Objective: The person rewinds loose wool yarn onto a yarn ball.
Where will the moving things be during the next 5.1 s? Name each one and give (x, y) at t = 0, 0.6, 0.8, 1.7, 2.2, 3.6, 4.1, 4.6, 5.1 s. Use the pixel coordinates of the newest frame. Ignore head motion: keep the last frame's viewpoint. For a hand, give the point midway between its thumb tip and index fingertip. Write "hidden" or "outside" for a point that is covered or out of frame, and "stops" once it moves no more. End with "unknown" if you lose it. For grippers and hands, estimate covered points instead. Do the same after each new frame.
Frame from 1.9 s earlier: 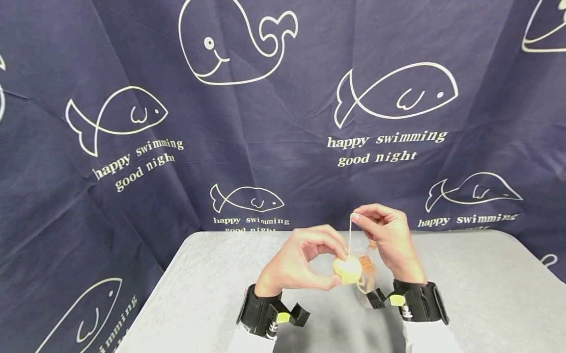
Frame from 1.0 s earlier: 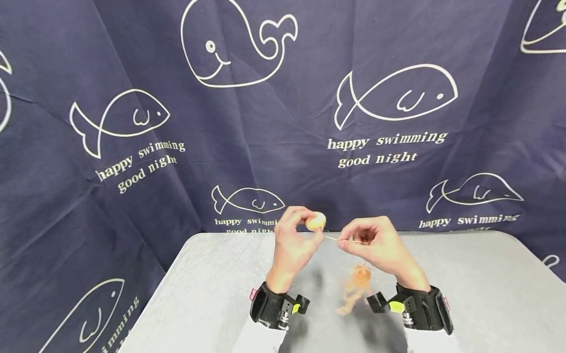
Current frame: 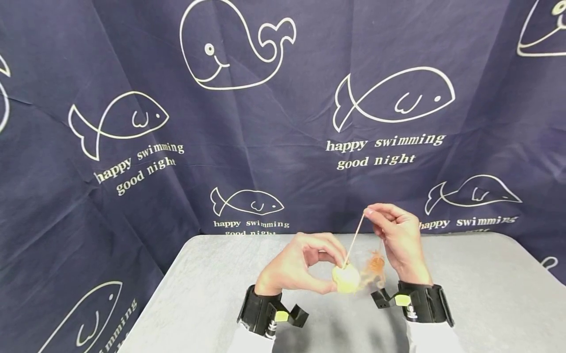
small yellow yarn ball: (346, 277) (303, 209) (297, 207) (347, 270) (344, 254) (337, 273) (335, 248) (298, 206) (295, 207)
loose tangle of yellow-orange yarn: (375, 267) (358, 284) (357, 285) (378, 257) (363, 264) (380, 249) (374, 255) (369, 261) (371, 264)
left hand: (338, 279) (297, 215) (295, 211) (344, 275) (335, 257) (334, 275) (326, 253) (288, 209) (285, 205)
right hand: (365, 212) (339, 249) (339, 254) (368, 217) (348, 225) (377, 209) (354, 221) (344, 236) (346, 241)

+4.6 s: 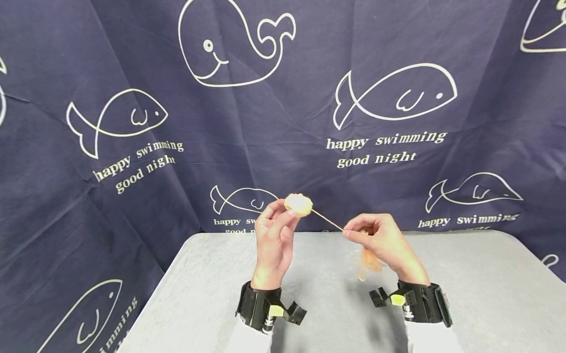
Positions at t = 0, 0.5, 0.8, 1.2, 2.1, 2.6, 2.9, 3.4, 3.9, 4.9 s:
small yellow yarn ball: (298, 205) (295, 205) (279, 203) (281, 208) (315, 226) (308, 209) (308, 210) (325, 234) (344, 263) (307, 209)
loose tangle of yellow-orange yarn: (370, 260) (372, 263) (414, 261) (427, 273) (401, 267) (399, 269) (398, 268) (355, 283) (370, 267) (364, 270)
left hand: (288, 208) (285, 203) (273, 202) (277, 208) (308, 225) (300, 213) (305, 213) (325, 237) (337, 263) (304, 212)
right hand: (344, 235) (346, 240) (381, 241) (403, 254) (331, 227) (325, 233) (322, 240) (343, 228) (352, 219) (332, 243)

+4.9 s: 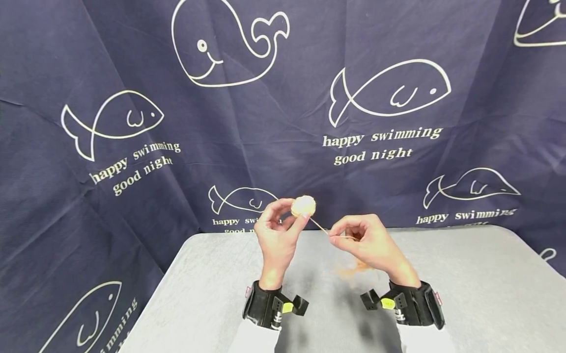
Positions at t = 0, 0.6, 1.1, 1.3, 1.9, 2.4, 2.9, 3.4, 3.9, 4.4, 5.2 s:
small yellow yarn ball: (303, 207) (330, 251) (346, 258) (324, 223) (309, 211) (324, 243) (330, 284) (314, 230) (297, 204) (319, 240) (319, 238)
loose tangle of yellow-orange yarn: (361, 267) (361, 245) (364, 241) (359, 256) (357, 273) (371, 244) (383, 227) (353, 231) (341, 245) (367, 225) (358, 227)
left hand: (300, 210) (328, 254) (337, 259) (317, 230) (307, 216) (321, 246) (322, 281) (303, 236) (293, 210) (315, 242) (309, 241)
right hand: (329, 241) (347, 222) (346, 216) (336, 226) (326, 241) (353, 217) (372, 201) (336, 228) (324, 250) (348, 218) (339, 222)

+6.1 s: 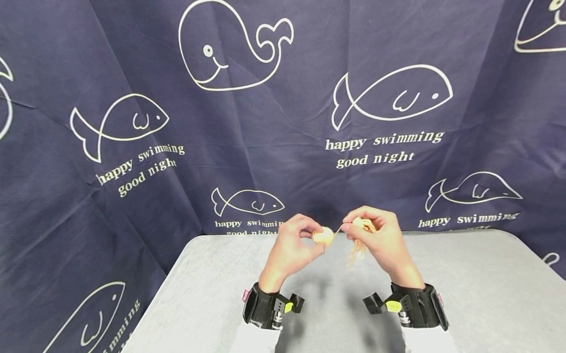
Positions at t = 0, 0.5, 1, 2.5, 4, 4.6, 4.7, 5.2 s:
small yellow yarn ball: (324, 236) (340, 278) (316, 219) (335, 253) (336, 273) (304, 209) (302, 209) (317, 240)
loose tangle of yellow-orange yarn: (362, 231) (370, 223) (350, 239) (361, 225) (378, 220) (344, 241) (343, 241) (366, 226)
left hand: (321, 241) (331, 276) (308, 226) (325, 255) (328, 273) (296, 217) (296, 215) (314, 242)
right hand: (342, 227) (351, 215) (330, 241) (342, 223) (361, 210) (325, 245) (324, 246) (346, 223)

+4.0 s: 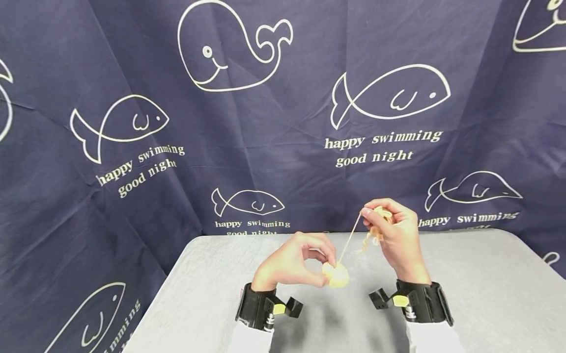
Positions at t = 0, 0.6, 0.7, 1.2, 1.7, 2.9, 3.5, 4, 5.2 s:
small yellow yarn ball: (336, 275) (304, 211) (302, 210) (317, 241) (328, 245) (332, 260) (310, 211) (314, 224) (309, 223)
loose tangle of yellow-orange yarn: (378, 222) (344, 242) (343, 242) (366, 228) (356, 228) (361, 223) (340, 238) (351, 233) (344, 240)
left hand: (328, 274) (296, 218) (297, 216) (315, 243) (319, 249) (326, 259) (303, 216) (312, 226) (298, 228)
right hand: (361, 211) (325, 246) (324, 247) (346, 225) (338, 226) (343, 219) (321, 241) (333, 232) (327, 242)

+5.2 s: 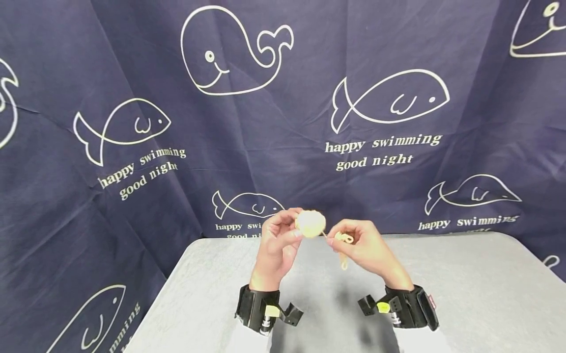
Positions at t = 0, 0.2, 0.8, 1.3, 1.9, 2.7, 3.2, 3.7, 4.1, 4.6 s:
small yellow yarn ball: (310, 224) (306, 213) (320, 232) (305, 228) (303, 235) (323, 243) (299, 207) (298, 208) (283, 210) (262, 207)
loose tangle of yellow-orange yarn: (344, 240) (338, 246) (356, 229) (355, 230) (363, 229) (353, 230) (335, 242) (337, 242) (349, 243) (418, 273)
left hand: (300, 229) (296, 218) (314, 233) (304, 232) (301, 238) (313, 245) (290, 212) (294, 209) (283, 211) (262, 209)
right hand: (328, 242) (322, 250) (338, 226) (340, 229) (347, 227) (338, 226) (319, 246) (321, 245) (337, 240) (401, 270)

